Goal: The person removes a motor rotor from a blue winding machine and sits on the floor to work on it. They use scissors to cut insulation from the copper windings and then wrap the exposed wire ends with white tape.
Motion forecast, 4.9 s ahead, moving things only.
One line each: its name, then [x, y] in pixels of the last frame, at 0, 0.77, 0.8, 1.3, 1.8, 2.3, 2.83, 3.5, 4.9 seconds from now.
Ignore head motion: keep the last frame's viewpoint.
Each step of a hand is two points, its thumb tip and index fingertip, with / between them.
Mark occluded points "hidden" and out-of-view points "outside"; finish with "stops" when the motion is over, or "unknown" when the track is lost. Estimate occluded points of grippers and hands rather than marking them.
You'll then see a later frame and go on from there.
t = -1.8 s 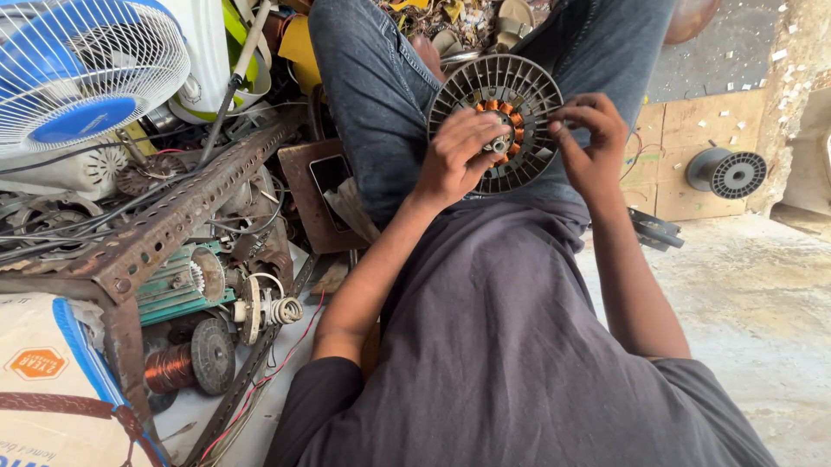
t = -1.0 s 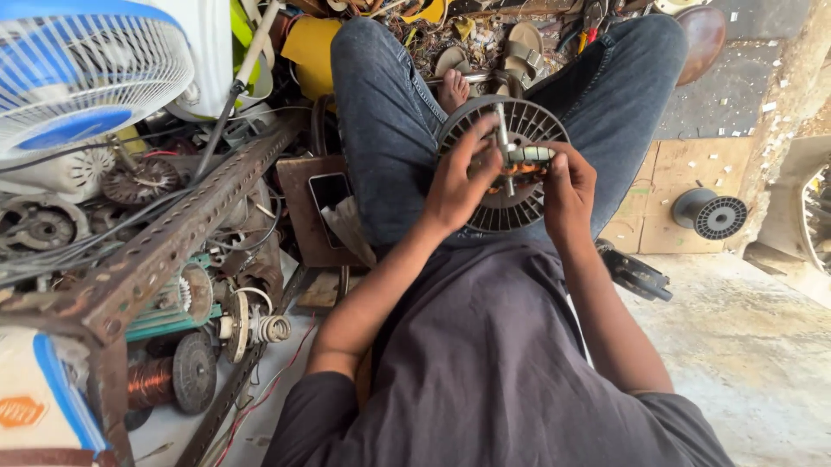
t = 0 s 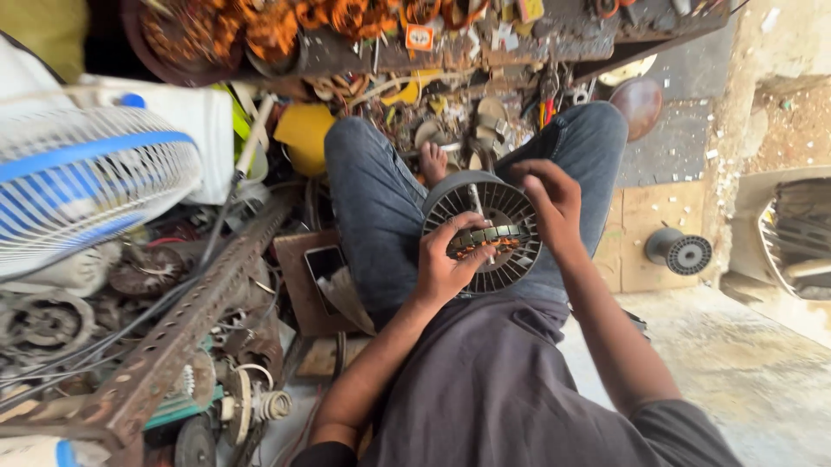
left hand: [495, 249]/[480, 218] [483, 232]/[471, 214] [483, 232]/[471, 214] [491, 240]/[479, 224] [493, 244]/[482, 226] [490, 240]/[480, 222] [471, 231]/[462, 216] [488, 247]/[478, 226] [496, 237]/[493, 209]
right hand: [530, 179]/[521, 171] [505, 189]/[487, 190] [504, 188]/[486, 190] [591, 42]/[604, 34] [600, 22]/[609, 27] [601, 70]/[606, 65] [523, 227]/[522, 218] [562, 240]/[557, 237] [496, 237]/[500, 238]

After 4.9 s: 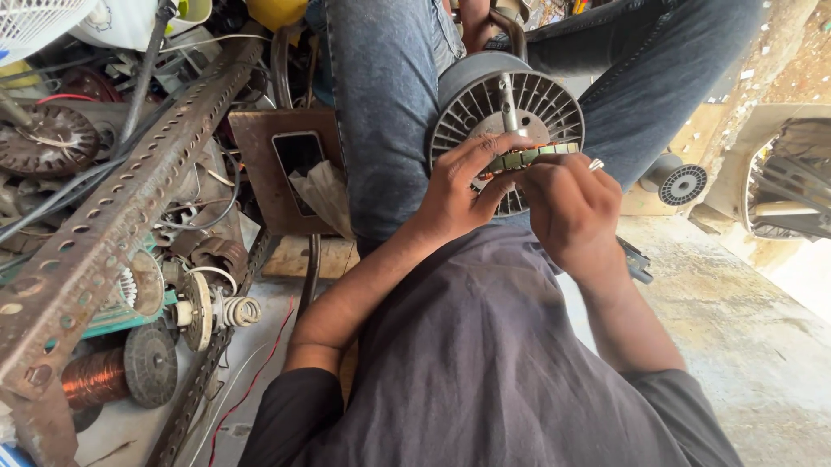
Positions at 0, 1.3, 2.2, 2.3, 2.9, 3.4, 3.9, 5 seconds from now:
copper-wound motor stator with shaft: [522, 158] [540, 153] [566, 148] [577, 145] [569, 146] [566, 149] [560, 135] [554, 184]
thin metal pick tool: hidden [571, 181] [529, 205] [559, 225] [536, 207] [543, 217] [614, 205] [559, 197]
left hand: [520, 172]/[527, 134] [531, 174]/[530, 134] [536, 169]/[539, 133] [547, 172]/[548, 125] [539, 168]/[543, 129] [540, 179]/[534, 136] [533, 184]/[541, 138] [493, 194]/[514, 164]
right hand: [521, 173]/[529, 175] [563, 169]/[573, 167] [544, 177]/[563, 188] [563, 182]/[579, 191] [558, 172]/[574, 179] [554, 186]/[577, 193] [605, 174]/[616, 171] [597, 141]/[566, 148]

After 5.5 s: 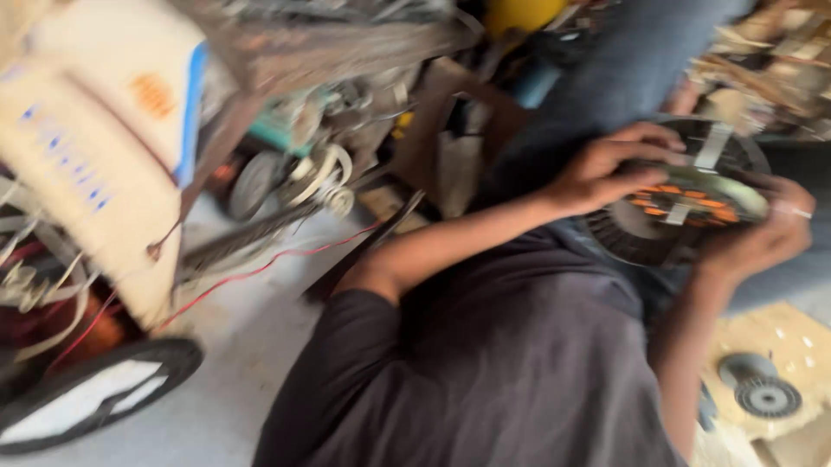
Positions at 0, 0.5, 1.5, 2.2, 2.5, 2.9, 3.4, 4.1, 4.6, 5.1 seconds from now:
copper-wound motor stator with shaft: [688, 192] [687, 157] stops
small translucent plastic bag: [457, 169] [448, 157] [433, 136] [432, 135] [432, 134] [436, 134] [438, 134] [483, 81] [499, 131] [510, 123]
left hand: [661, 177]/[681, 162] [453, 152]/[453, 147] [428, 133]/[426, 123] [433, 141]/[427, 131] [434, 141]/[427, 129] [436, 140]/[430, 130] [437, 138]/[430, 130] [472, 74]/[475, 64] [494, 143]/[501, 117] [489, 91]/[503, 57]
right hand: [786, 203]/[747, 183] outside [817, 44]/outside [815, 54]/outside [816, 55]/outside [817, 38]/outside outside [601, 197]/[620, 169] [500, 150]/[506, 135] [502, 135]/[519, 102]

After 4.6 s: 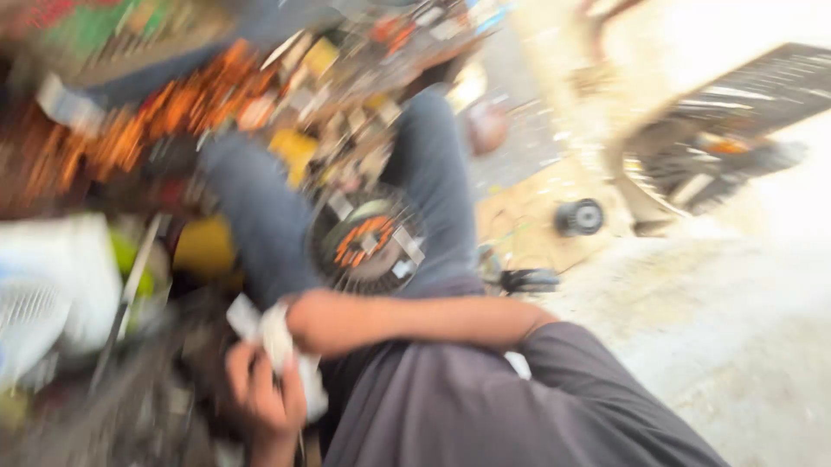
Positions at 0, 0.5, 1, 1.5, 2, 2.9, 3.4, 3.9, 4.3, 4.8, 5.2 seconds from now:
small translucent plastic bag: [283, 348] [291, 337] [274, 341] [266, 346] [263, 333] [270, 339] [263, 327] [272, 339] [277, 340] stops
left hand: [290, 356]/[274, 342] [255, 336]/[241, 313] [239, 311]/[246, 308] [238, 310]/[245, 307] [233, 308]/[241, 303] [238, 309]/[244, 300] [246, 308]/[253, 298] [250, 307]/[257, 296] [255, 308]/[261, 295] [253, 316]/[261, 301] [246, 327]/[262, 303]
right hand: [301, 351]/[294, 341] [289, 346]/[274, 323] [289, 363]/[288, 348] [284, 366]/[264, 346] [279, 365]/[265, 336] [285, 368]/[270, 343] [279, 341]/[271, 325] [294, 361]/[285, 343] [293, 362]/[282, 339] [293, 351]/[284, 335] [291, 346]/[281, 331]

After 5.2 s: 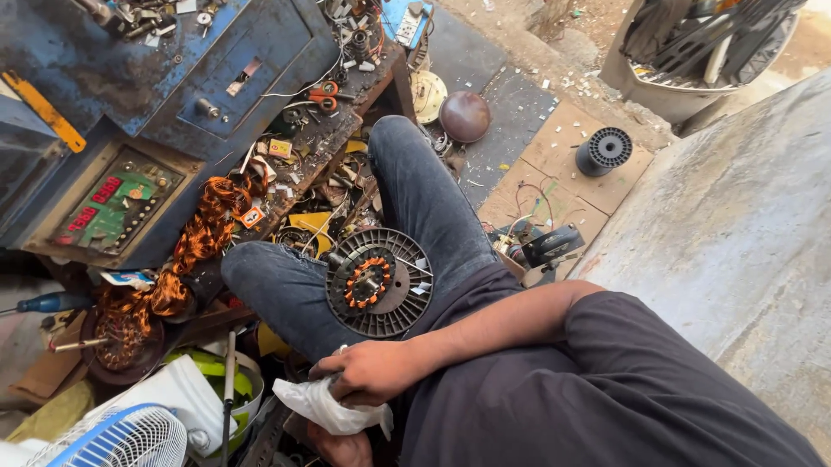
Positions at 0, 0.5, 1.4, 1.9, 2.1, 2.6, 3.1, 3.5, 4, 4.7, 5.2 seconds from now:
small translucent plastic bag: [331, 407] [324, 420] [344, 444] [258, 459] stops
orange-handled scissors: [321, 96] [321, 96] [321, 96] [321, 96] [321, 96] [321, 96] [317, 118] [405, 294] [393, 335] stops
bunch of white insulation paper pieces: hidden hidden [381, 318] [348, 314] stops
small white insulation paper piece: hidden hidden hidden [398, 304] [393, 363] [389, 346] [382, 341] [338, 311] [352, 324] [348, 322] [349, 317]
left hand: [316, 407]/[320, 378] [317, 422]/[321, 413] [349, 443]/[328, 448] [343, 404]/[332, 403] [388, 360]/[385, 362] [390, 342]/[388, 345] [379, 340]/[385, 341] [341, 324]/[349, 318] [349, 328]/[358, 325] [348, 329]/[353, 319] [353, 323]/[353, 324]
right hand: [352, 407]/[338, 399] [384, 347]/[375, 339] [400, 300]/[416, 291] [396, 310]/[402, 303] [399, 366]/[404, 358] [332, 142]/[328, 138] [321, 113]/[326, 108] [417, 306]/[392, 283] [409, 357]/[387, 334] [403, 347]/[392, 330] [416, 347]/[400, 328]

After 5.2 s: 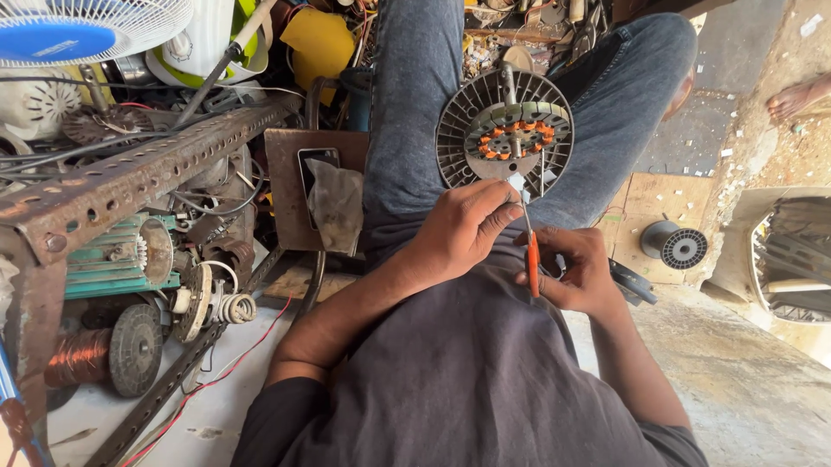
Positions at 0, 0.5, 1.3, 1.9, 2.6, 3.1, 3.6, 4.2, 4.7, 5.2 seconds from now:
orange-handled scissors: [531, 250] [532, 253] [532, 249] [535, 252] [567, 165] [559, 170] stops
small white insulation paper piece: [523, 198] [524, 198] [521, 198] [519, 198] [503, 189] [505, 195] [523, 205] [536, 219] [534, 219] [527, 212]
left hand: [523, 210]/[512, 204] [523, 211]/[515, 205] [519, 212]/[513, 204] [518, 216]/[513, 208] [500, 191]/[507, 194] [505, 195]/[501, 208] [523, 203]/[516, 200] [538, 217]/[532, 211] [540, 219]/[532, 212] [519, 203]/[522, 202]
right hand: [515, 278]/[519, 246] [517, 279]/[517, 244] [516, 275]/[520, 242] [521, 278]/[523, 250] [560, 171]/[580, 165] [544, 187]/[553, 178] [530, 209]/[532, 207] [550, 220]/[540, 211] [545, 220]/[535, 217] [524, 215]/[528, 207]

